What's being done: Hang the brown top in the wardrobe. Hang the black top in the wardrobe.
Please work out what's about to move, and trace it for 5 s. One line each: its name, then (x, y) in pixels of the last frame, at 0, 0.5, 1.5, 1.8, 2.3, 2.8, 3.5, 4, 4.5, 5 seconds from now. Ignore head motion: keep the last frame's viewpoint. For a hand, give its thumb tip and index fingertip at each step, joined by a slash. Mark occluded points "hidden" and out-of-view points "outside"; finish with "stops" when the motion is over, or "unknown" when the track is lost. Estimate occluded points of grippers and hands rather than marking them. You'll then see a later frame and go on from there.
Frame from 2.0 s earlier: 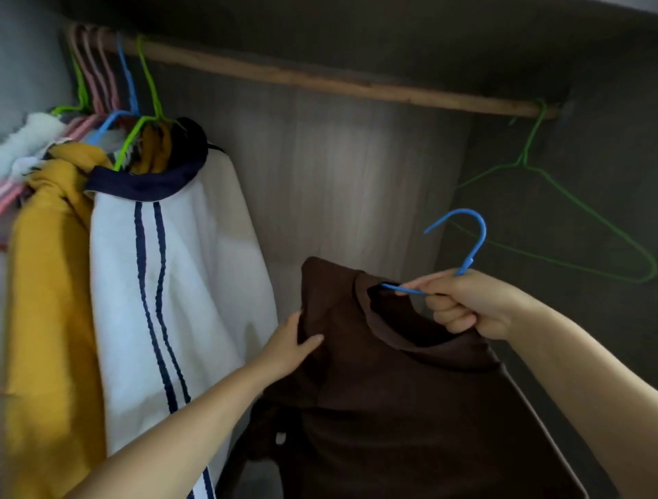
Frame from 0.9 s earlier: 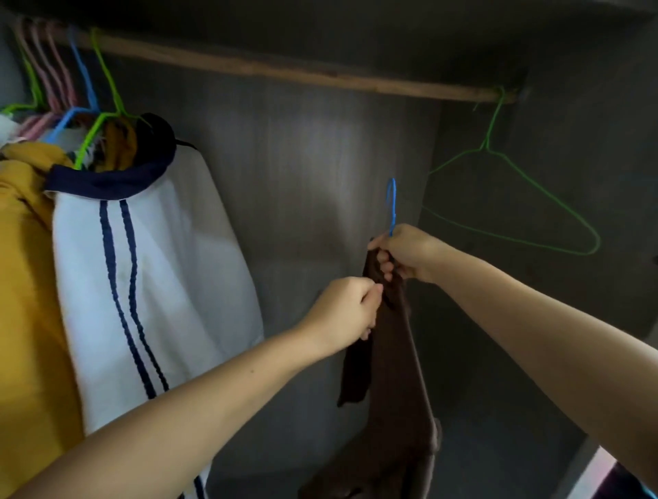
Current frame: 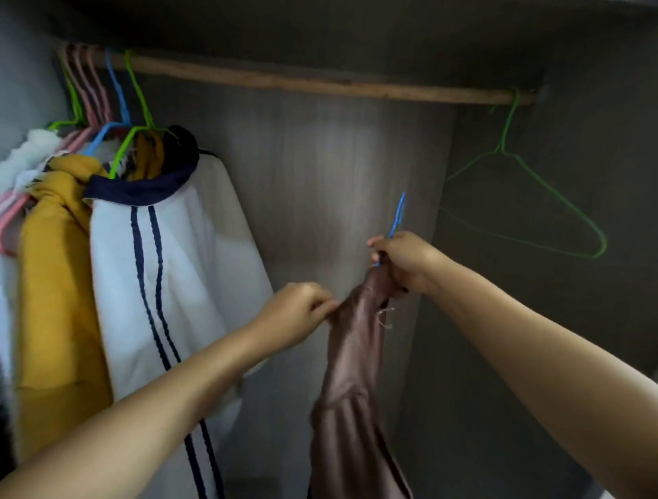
brown top: (352, 401) (317, 299) (226, 282) (197, 270) stops
blue hanger: (393, 231) (293, 120) (178, 118) stops
left hand: (340, 291)/(327, 310) (268, 211)/(281, 207) (202, 181)/(202, 131) (339, 233)/(349, 200) outside outside outside outside outside outside
right hand: (374, 246)/(370, 246) (271, 147)/(282, 142) (214, 155)/(226, 133) (361, 234)/(367, 201) outside outside outside outside outside outside

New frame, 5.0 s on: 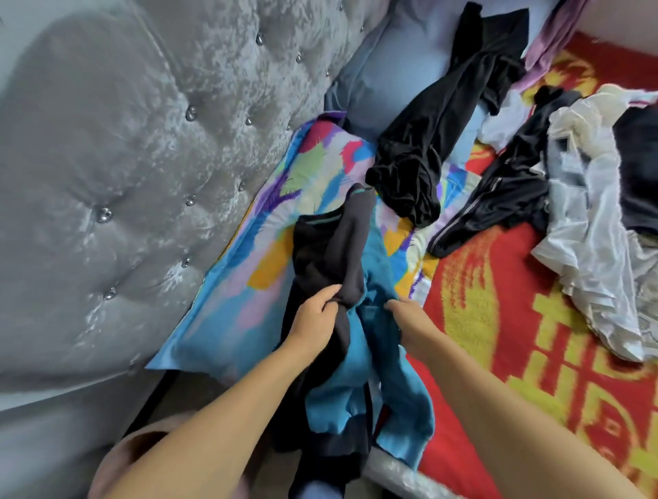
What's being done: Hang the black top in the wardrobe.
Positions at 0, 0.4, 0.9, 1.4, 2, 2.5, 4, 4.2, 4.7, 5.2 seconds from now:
black and teal top: (350, 329) (387, 455) outside hidden hidden hidden hidden hidden hidden hidden
left hand: (330, 303)/(339, 285) outside/(471, 483) outside unknown
right hand: (386, 310)/(374, 309) (408, 394)/(406, 377) outside unknown

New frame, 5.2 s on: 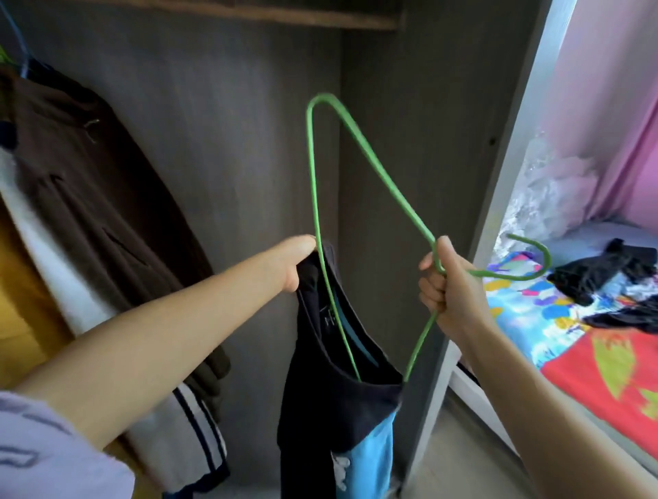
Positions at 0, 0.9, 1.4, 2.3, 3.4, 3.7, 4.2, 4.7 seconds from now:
black and teal top: (337, 412) (442, 395) (425, 400) (310, 309) (143, 272) (184, 312) (184, 312) hidden
green hanger: (447, 270) (450, 250) (442, 234) (226, 142) (61, 73) (61, 73) hidden hidden
left hand: (320, 252)/(323, 257) (328, 273)/(354, 276) (324, 263)/(338, 262) (253, 204)/(257, 209) (42, 142)/(37, 99) (182, 203)/(178, 164) (434, 344)/(448, 319) outside
right hand: (438, 236)/(426, 268) (414, 266)/(424, 292) (403, 251)/(404, 273) (231, 178)/(227, 162) (101, 108)/(98, 88) (228, 192)/(225, 164) (514, 366)/(513, 333) outside

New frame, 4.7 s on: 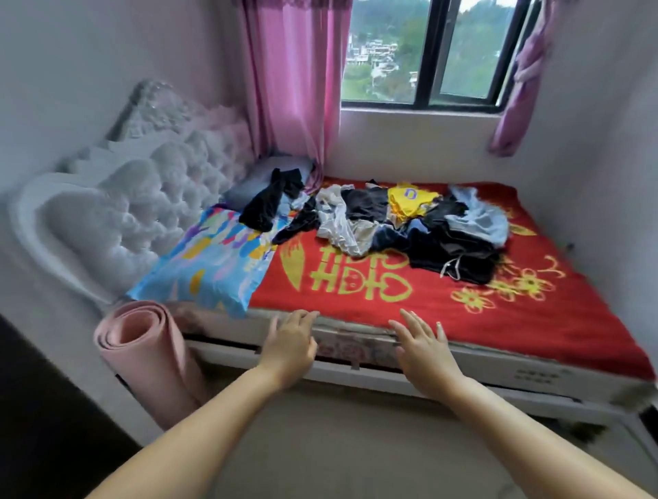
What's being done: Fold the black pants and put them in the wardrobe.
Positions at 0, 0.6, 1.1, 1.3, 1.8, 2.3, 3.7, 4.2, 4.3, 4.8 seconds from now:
black pants: (452, 264) (452, 264) (452, 264) (452, 264) (452, 264) (441, 256) (374, 184) (426, 246) (441, 255) (465, 290)
left hand: (312, 336)/(316, 307) (377, 271)/(382, 259) (415, 247)/(420, 243) (426, 245)/(428, 241) (418, 268)/(422, 261) (420, 254)/(420, 256) (350, 178)/(341, 182) (439, 254)/(437, 253) (463, 267)/(460, 268) (499, 309)/(493, 314)
right hand: (398, 344)/(390, 315) (441, 290)/(435, 276) (469, 269)/(465, 266) (476, 263)/(471, 263) (460, 282)/(458, 271) (466, 269)/(460, 268) (400, 169)/(394, 174) (469, 235)/(457, 242) (487, 248)/(473, 254) (511, 294)/(502, 295)

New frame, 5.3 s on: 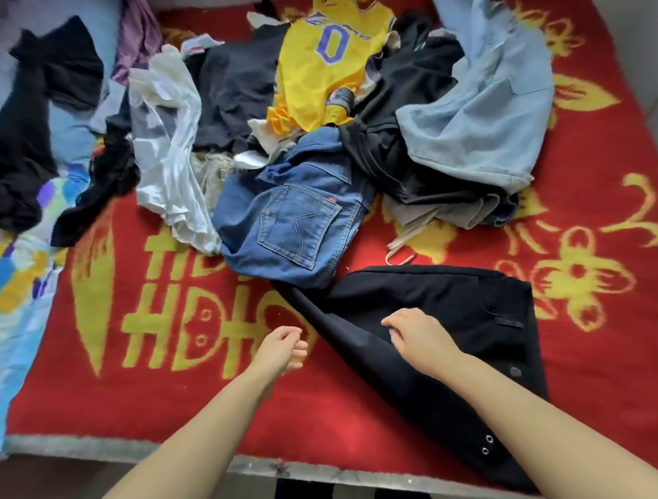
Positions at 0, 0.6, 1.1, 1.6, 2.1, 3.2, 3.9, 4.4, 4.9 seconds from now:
black pants: (432, 329) (396, 349) (349, 370) (297, 362) (331, 352) (268, 343) (251, 356) (226, 362) (224, 354)
left hand: (297, 332)/(304, 331) (283, 306)/(272, 299) (146, 378)/(149, 369) (64, 388)/(62, 388) (264, 303)/(259, 287) (108, 336)/(110, 324) (124, 317)/(138, 291) (92, 336)/(71, 327) (74, 362)/(76, 362)
right hand: (390, 326)/(379, 315) (298, 364)/(293, 362) (286, 436)/(256, 418) (274, 405)/(268, 387) (287, 320)/(291, 287) (249, 380)/(239, 358) (259, 295)/(268, 286) (221, 333)/(217, 320) (202, 391)/(191, 379)

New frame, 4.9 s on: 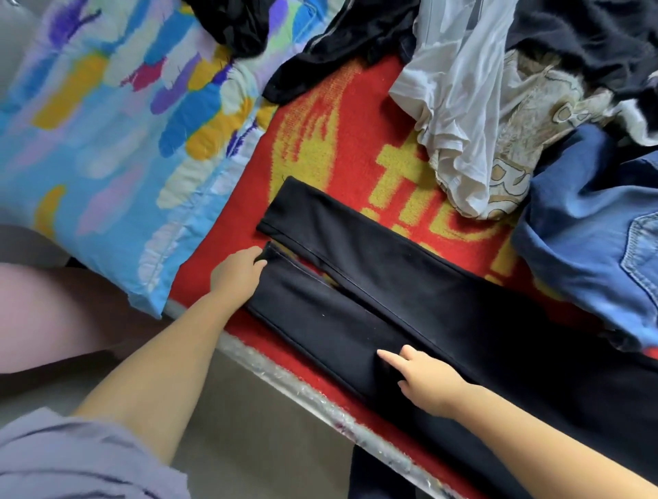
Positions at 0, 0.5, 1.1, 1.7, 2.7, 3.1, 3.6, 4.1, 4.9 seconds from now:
black pants: (452, 355) (474, 368) (493, 418) (506, 431) (557, 493) outside (571, 487) outside (488, 434)
left hand: (260, 258)/(257, 257) (352, 227)/(369, 210) (274, 352)/(294, 344) (593, 464)/(572, 409) outside outside/(634, 492) outside/(646, 490) outside outside/(574, 438)
right hand: (399, 375)/(378, 347) (508, 310)/(512, 303) (470, 456)/(441, 417) outside outside outside outside outside outside

